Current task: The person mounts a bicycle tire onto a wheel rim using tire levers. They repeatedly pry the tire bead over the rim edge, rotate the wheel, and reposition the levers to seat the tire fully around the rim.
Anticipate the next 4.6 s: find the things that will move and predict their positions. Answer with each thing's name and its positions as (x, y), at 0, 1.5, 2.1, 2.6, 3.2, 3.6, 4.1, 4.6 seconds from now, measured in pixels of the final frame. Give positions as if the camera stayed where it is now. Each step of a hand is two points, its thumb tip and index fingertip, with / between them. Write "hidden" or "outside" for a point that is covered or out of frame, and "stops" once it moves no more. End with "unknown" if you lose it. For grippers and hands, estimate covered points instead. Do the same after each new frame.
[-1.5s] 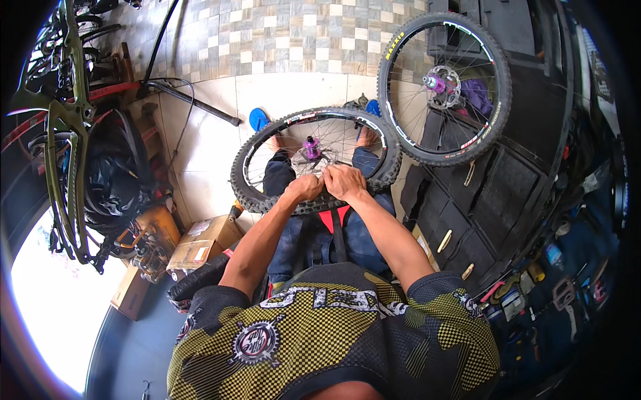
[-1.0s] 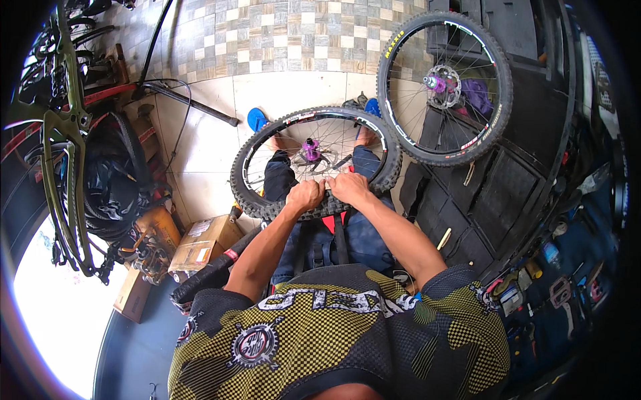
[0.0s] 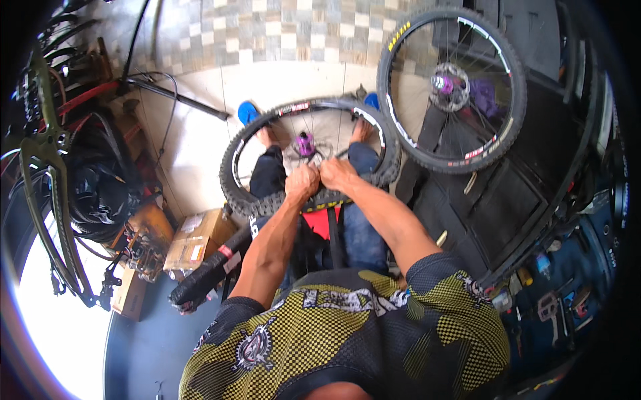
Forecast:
bicycle front wheel with knobby tire and purple hub: (309, 155) (303, 152) (310, 160) (298, 164) (294, 155) (298, 156) (297, 166) (283, 158)
left hand: (317, 165)/(307, 174) (314, 163)/(306, 176) (305, 163)/(299, 176) (312, 181)/(303, 193) (310, 158)/(302, 172) (310, 159)/(304, 176) (220, 173)/(210, 178) (200, 154)/(207, 157)
right hand: (326, 171)/(328, 175) (319, 167)/(327, 172) (321, 163)/(334, 168) (315, 185)/(320, 188) (319, 166)/(323, 170) (314, 166)/(322, 172) (337, 145)/(345, 139) (310, 130)/(319, 147)

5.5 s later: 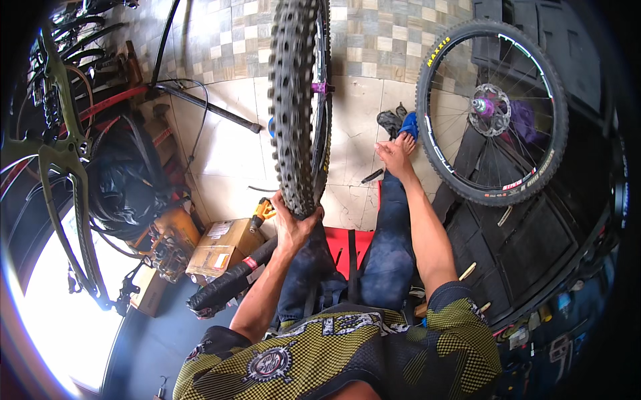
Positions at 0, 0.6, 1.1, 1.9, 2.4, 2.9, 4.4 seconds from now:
bicycle front wheel with knobby tire and purple hub: (301, 100) (312, 140) (308, 114) (310, 91) (294, 59) (273, 49) (304, 90)
left hand: (320, 210)/(287, 189) (288, 104)/(296, 112) (315, 162)/(290, 140) (295, 76)/(277, 68) (278, 38)/(247, 27) (269, 15)/(239, 6) (258, 100)/(266, 87)
right hand: (376, 144)/(378, 147) (306, 251)/(314, 203) (331, 242)/(340, 201) (360, 224)/(365, 201) (359, 154)/(357, 143) (332, 109)/(326, 99) (300, 195)/(306, 201)

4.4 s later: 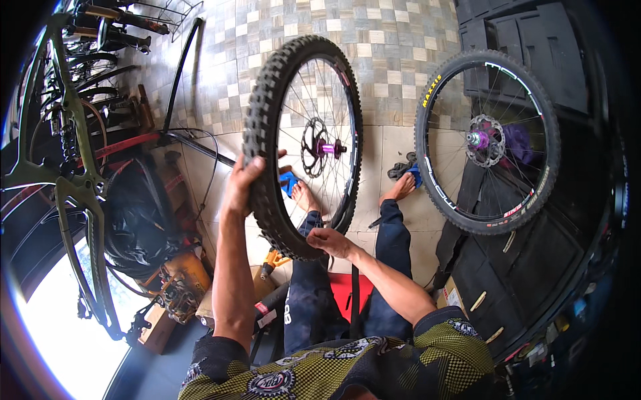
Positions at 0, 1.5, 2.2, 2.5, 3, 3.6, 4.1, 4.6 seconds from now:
bicycle front wheel with knobby tire and purple hub: (304, 148) (335, 193) (330, 163) (318, 173) (319, 178) (348, 139) (344, 164) (336, 165)
left hand: (263, 161)/(271, 147) (323, 216)/(304, 192) (327, 208)/(298, 171) (303, 235)/(275, 194) (285, 276)/(266, 242) (345, 175)/(319, 136) (293, 254)/(276, 221) (285, 255)/(259, 210)
right hand: (307, 244)/(313, 250) (364, 114)/(335, 145) (335, 192)/(314, 192) (352, 162)/(312, 192) (401, 99)/(356, 102) (344, 184)/(321, 208) (424, 110)/(382, 107) (415, 87)/(399, 90)

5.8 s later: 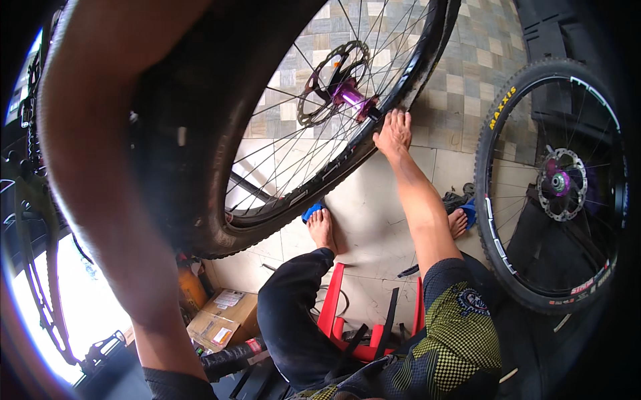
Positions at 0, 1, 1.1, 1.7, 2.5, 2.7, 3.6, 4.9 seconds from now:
bicycle front wheel with knobby tire and purple hub: (306, 100) (305, 96) (300, 97) (313, 93) (255, 309) (267, 305) (275, 293) (259, 302)
left hand: outside (259, 2)/outside (241, 9)/outside (276, 18)/outside (260, 301)/(200, 261) (276, 302)/(226, 269) (296, 298)/(253, 278) (251, 293)/(195, 260)
right hand: (375, 133)/(388, 111) (378, 126)/(387, 117) (377, 125)/(387, 114) (377, 123)/(382, 124) (471, 156)/(465, 154) (463, 150)/(454, 133) (188, 238)/(186, 230) (478, 370)/(511, 350)

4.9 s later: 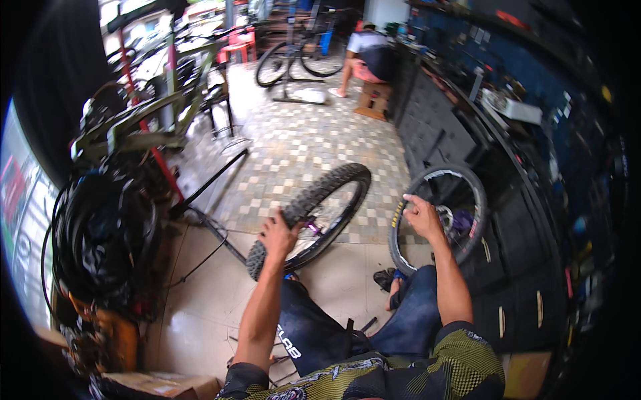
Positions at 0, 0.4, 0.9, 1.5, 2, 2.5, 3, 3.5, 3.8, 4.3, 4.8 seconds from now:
bicycle front wheel with knobby tire and purple hub: (309, 222) (320, 215) (325, 209) (327, 206) (385, 188) (436, 207) (444, 206) stops
bicycle rear wheel with knobby tire and purple hub: (439, 222) (447, 217) (442, 219) (458, 254) (469, 329) (466, 321) (467, 317) (468, 318) (457, 310) (427, 221) (374, 219)
left hand: (302, 225)/(277, 208) (308, 214)/(292, 190) (306, 204)/(296, 177) (311, 194)/(306, 166) (408, 163)/(414, 155) (455, 182)/(465, 180) (462, 189)/(474, 177) (350, 240)/(345, 229) (319, 252)/(313, 243) (343, 218)/(338, 199) (335, 206)/(321, 164)
right hand: (407, 216)/(406, 199) (471, 217)/(486, 199) (469, 204)/(485, 205) (478, 270)/(490, 261) (483, 338)/(495, 322) (477, 337)/(491, 319) (477, 334)/(490, 316) (476, 319)/(489, 298) (467, 277)/(475, 260) (450, 207)/(458, 179) (406, 197)/(401, 173)

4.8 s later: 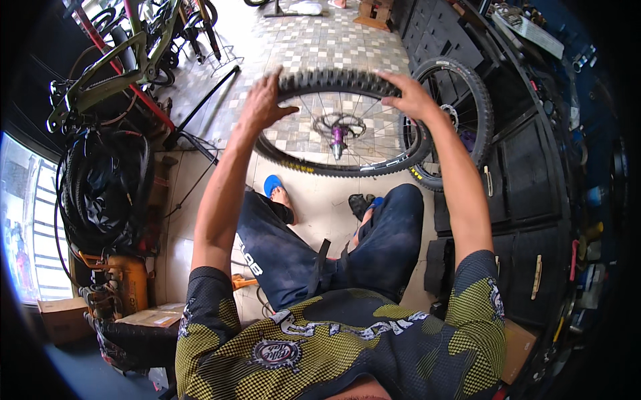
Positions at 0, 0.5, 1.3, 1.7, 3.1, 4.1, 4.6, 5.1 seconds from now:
bicycle rear wheel with knobby tire and purple hub: (340, 124) (316, 137) (320, 120) (320, 107) (321, 120) (341, 142) (341, 149) (338, 162)
small black tire lever tool: (399, 313) (399, 313) (399, 313) (399, 313) (419, 111) (410, 121) (400, 130) (382, 160)
left hand: (298, 110)/(280, 67) (324, 121)/(322, 99) (285, 133)/(269, 112) (291, 112)/(277, 101) (294, 94)/(267, 98) (314, 134)/(297, 120) (327, 135)/(303, 129) (325, 179)/(311, 165)
right hand: (383, 101)/(376, 73) (331, 99)/(338, 79) (359, 60)/(357, 59) (373, 205)/(372, 211) (393, 125)/(405, 123) (373, 107)/(365, 87) (346, 133)/(351, 129) (332, 155)/(328, 147)

